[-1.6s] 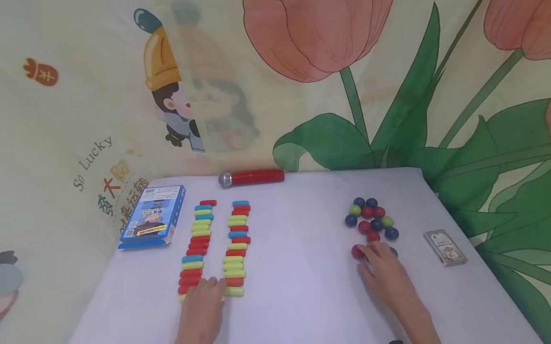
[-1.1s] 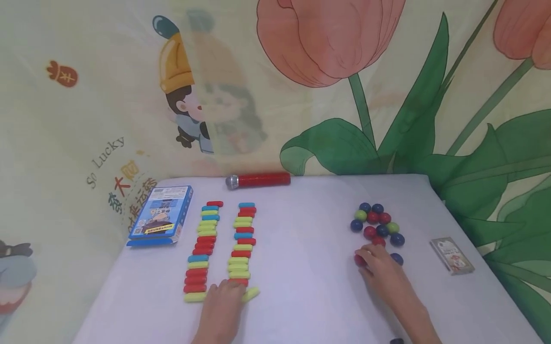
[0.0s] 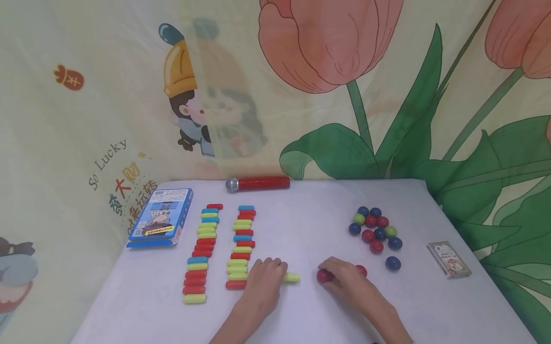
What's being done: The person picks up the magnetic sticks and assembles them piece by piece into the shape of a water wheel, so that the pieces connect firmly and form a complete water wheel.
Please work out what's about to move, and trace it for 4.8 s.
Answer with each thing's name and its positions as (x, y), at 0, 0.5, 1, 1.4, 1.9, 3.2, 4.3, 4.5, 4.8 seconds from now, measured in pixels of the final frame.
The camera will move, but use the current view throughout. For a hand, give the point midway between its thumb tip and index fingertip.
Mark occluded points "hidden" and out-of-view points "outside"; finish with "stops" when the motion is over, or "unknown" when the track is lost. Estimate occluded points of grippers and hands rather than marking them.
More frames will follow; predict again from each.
red magnetic ball: (324, 276) (316, 274) (315, 272) (313, 274) (309, 273) (304, 269) stops
lime green magnetic stick: (291, 278) (301, 274) (299, 270) (301, 262) (300, 261) (300, 255) (305, 253) stops
red magnetic stick: (236, 285) (236, 285) (236, 285) (238, 286) (250, 287) (288, 266) (289, 260) stops
lime green magnetic stick: (238, 277) (238, 277) (238, 277) (238, 277) (238, 277) (238, 277) (241, 279) (255, 285) (282, 270)
left hand: (283, 281) (293, 276) (245, 286) (234, 295) (246, 296) (273, 273) (235, 285) (249, 288) (275, 277)
right hand: (319, 281) (312, 278) (311, 276) (309, 278) (307, 277) (301, 274) stops

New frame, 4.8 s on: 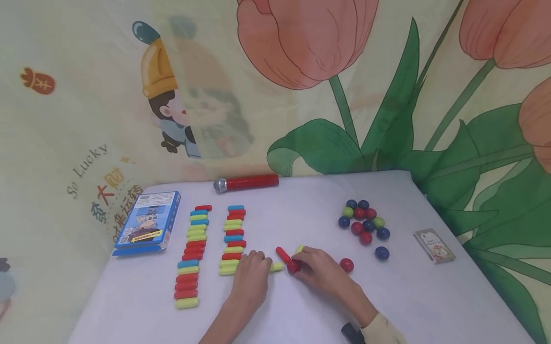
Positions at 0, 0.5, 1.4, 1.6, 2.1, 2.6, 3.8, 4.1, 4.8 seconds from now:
lime green magnetic stick: (300, 250) (300, 254) (301, 259) (303, 262) (301, 266) (301, 268) (295, 281) (288, 282) (285, 280)
red magnetic stick: (283, 255) (287, 251) (289, 249) (293, 250) (295, 255) hidden hidden hidden hidden
lime green magnetic stick: (275, 268) (279, 260) (276, 256) (279, 253) (282, 252) (284, 251) hidden hidden hidden
lime green magnetic stick: (227, 270) (227, 270) (232, 271) (242, 276) (277, 264) (274, 263) (279, 251) (286, 249) (286, 248)
lime green magnetic stick: (229, 264) (229, 264) (229, 264) (229, 264) (229, 264) hidden (276, 263) (273, 257) (274, 255)
red magnetic stick: (231, 256) (231, 256) (231, 256) (231, 256) (231, 256) (231, 256) (231, 256) (239, 257) (258, 266)
left hand: (268, 275) (268, 266) (228, 277) (238, 278) (273, 266) (241, 268) (272, 266) (241, 262) (254, 272)

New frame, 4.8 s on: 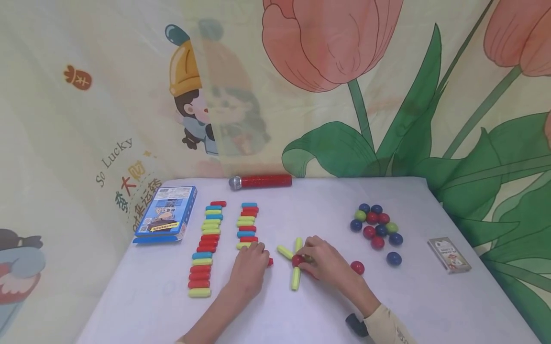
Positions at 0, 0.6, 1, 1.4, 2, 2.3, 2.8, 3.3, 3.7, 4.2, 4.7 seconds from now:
red magnetic stick: hidden (310, 272) (310, 269) (310, 278) (310, 281) (306, 276) (307, 279) (307, 285) (305, 281) (300, 277) (299, 277)
lime green magnetic stick: hidden (312, 256) (311, 257) (316, 261) (318, 262) (314, 262) (317, 264) (322, 275) (319, 274) (314, 271) (314, 271)
lime green magnetic stick: (298, 246) (298, 245) (298, 245) (300, 246) (304, 247) (306, 248) (310, 247) (320, 254) stops
lime green magnetic stick: (285, 252) (290, 253) (288, 248) (286, 243) (288, 242) hidden hidden hidden (303, 249) (303, 245) (307, 242)
red magnetic stick: (269, 262) (288, 261) (283, 258) (278, 255) (278, 255) hidden hidden hidden hidden hidden hidden
red magnetic ball: (357, 268) (357, 268) (356, 266) (339, 259) (331, 262) (330, 263) (332, 267) (336, 281) (335, 281) (329, 281) (328, 283)
red magnetic ball: (378, 243) (378, 243) (378, 243) (378, 243) (378, 243) (378, 241) (356, 249) (330, 247) stops
dark blue magnetic ball: (394, 259) (394, 259) (394, 259) (394, 259) (394, 259) (394, 259) (394, 259) (394, 259) (394, 259) (393, 259) (346, 243)
left hand: (265, 268) (284, 267) (298, 264) (313, 262) (315, 261) (302, 255) (307, 253) (317, 257) (300, 265) (296, 263) (305, 247)
right hand: (296, 264) (302, 258) (350, 271) (333, 263) (328, 264) (369, 245) (353, 253) (327, 250) (361, 238) (392, 262) (345, 246)

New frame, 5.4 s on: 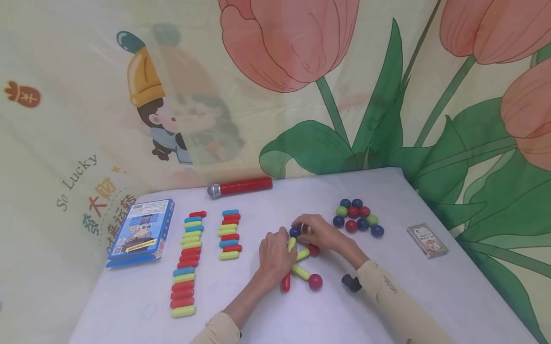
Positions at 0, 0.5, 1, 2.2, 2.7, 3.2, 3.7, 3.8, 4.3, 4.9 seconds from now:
lime green magnetic stick: hidden hidden hidden hidden hidden hidden (297, 243) (300, 245) (305, 250) (304, 252)
red magnetic stick: (286, 282) (286, 283) hidden (272, 263) hidden hidden hidden hidden hidden hidden
lime green magnetic stick: (300, 272) (301, 272) (297, 274) hidden (290, 287) (290, 281) (279, 270) (278, 270) hidden hidden
lime green magnetic stick: (302, 255) (302, 258) (306, 263) (306, 280) (304, 281) (302, 276) (292, 275) (289, 276) hidden hidden
lime green magnetic stick: (292, 244) (291, 247) (302, 249) (315, 268) (310, 268) (309, 265) (304, 272) (302, 275) (302, 281) (302, 282)
red magnetic stick: hidden hidden (288, 242) (309, 250) (304, 253) (304, 252) (308, 258) (309, 263) (313, 269) (310, 270)
red magnetic ball: (315, 282) (315, 282) (305, 291) (286, 298) (286, 300) (284, 297) (266, 279) (264, 276) hidden hidden
red magnetic ball: (314, 249) (317, 254) (323, 267) (315, 293) (315, 293) (313, 292) (291, 294) (284, 295) stops
dark blue magnetic ball: (295, 232) (294, 234) (312, 240) (327, 272) (325, 270) (324, 269) (315, 286) (310, 293) (310, 298) (309, 300)
dark blue magnetic ball: (362, 225) (362, 225) (362, 225) (354, 241) (314, 242) (315, 241) (325, 258) (325, 266) (329, 273) (327, 275)
dark blue magnetic ball: (377, 231) (377, 231) (377, 231) (377, 231) (377, 231) (377, 231) (384, 246) (384, 247) (321, 239) (312, 239)
left hand: (290, 246) (287, 263) (292, 259) (307, 253) (301, 255) (294, 263) (296, 261) (297, 262) (304, 252) (291, 265)
right hand: (293, 234) (305, 250) (317, 245) (349, 242) (311, 244) (313, 243) (379, 252) (376, 255) (317, 245) (314, 250)

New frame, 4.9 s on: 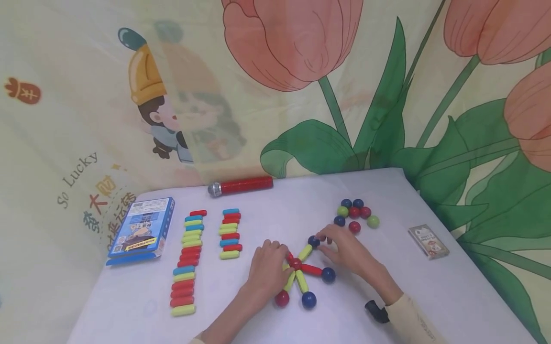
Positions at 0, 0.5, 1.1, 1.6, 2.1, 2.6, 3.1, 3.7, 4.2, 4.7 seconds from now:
lime green magnetic stick: (302, 282) (294, 279) stops
red magnetic stick: (311, 270) (304, 272) (303, 278) stops
red magnetic ball: (282, 298) hidden hidden hidden hidden (265, 274) stops
dark blue magnetic ball: (309, 300) (291, 298) (282, 294) stops
dark blue magnetic ball: (328, 275) (319, 291) (310, 296) stops
dark blue magnetic ball: (314, 242) (321, 249) (325, 256) (325, 253) (320, 255) hidden hidden (319, 258) (322, 260) hidden
red magnetic ball: (354, 227) (354, 227) (354, 227) (312, 229) (302, 230) (301, 233) stops
lime green magnetic stick: (229, 255) (229, 255) (229, 255) (229, 255) (229, 255) (236, 254) (235, 254) (265, 256) (269, 258) (269, 259)
left hand: (291, 265) (288, 263) (299, 251) (299, 247) (297, 246) (239, 255) (234, 256) (264, 256) (266, 256) (233, 254)
right hand: (314, 250) (303, 280) (349, 228) (310, 233) (298, 233) (301, 244) (288, 264) (287, 269) (287, 269) (294, 271)

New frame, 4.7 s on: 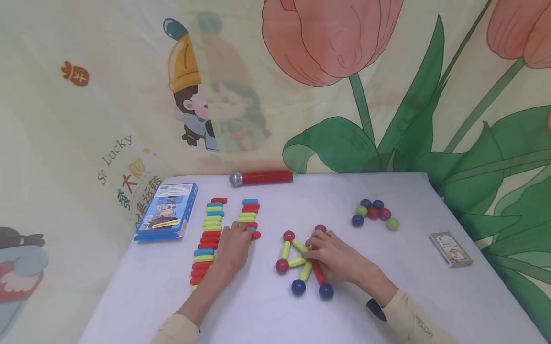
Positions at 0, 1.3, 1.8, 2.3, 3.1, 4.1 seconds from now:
lime green magnetic stick: (300, 246) (309, 241) (311, 241) (311, 241) (321, 241) (326, 243)
lime green magnetic stick: (297, 262) (300, 254) (300, 253) (300, 252) (306, 247) (309, 245)
lime green magnetic stick: (306, 271) (304, 269) (304, 268) (303, 269) (303, 262) (301, 257)
red magnetic stick: (319, 273) (314, 273) (313, 273) (313, 273) (310, 269) (305, 268)
red magnetic ball: (289, 236) (305, 229) (308, 229) (307, 229) (322, 230) (332, 235)
red magnetic ball: (282, 267) (285, 249) (286, 248) (286, 247) (294, 237) (301, 233)
dark blue magnetic ball: (298, 287) (293, 281) (293, 280) (293, 279) (289, 268) (285, 256)
dark blue magnetic ball: (325, 291) (312, 292) (308, 291) (308, 291) (298, 283) (292, 277)
dark blue magnetic ball: hidden hidden hidden hidden (345, 288) (333, 293)
red magnetic ball: (320, 229) (338, 238) (341, 240) (341, 240) hidden hidden
lime green magnetic stick: (286, 250) (295, 239) (297, 238) (298, 238) (308, 234) (316, 233)
red magnetic stick: (254, 236) (286, 265) (288, 261) (290, 265) (292, 250) (294, 244)
left hand: (251, 242) (283, 268) (287, 267) (293, 276) (292, 270) (295, 279)

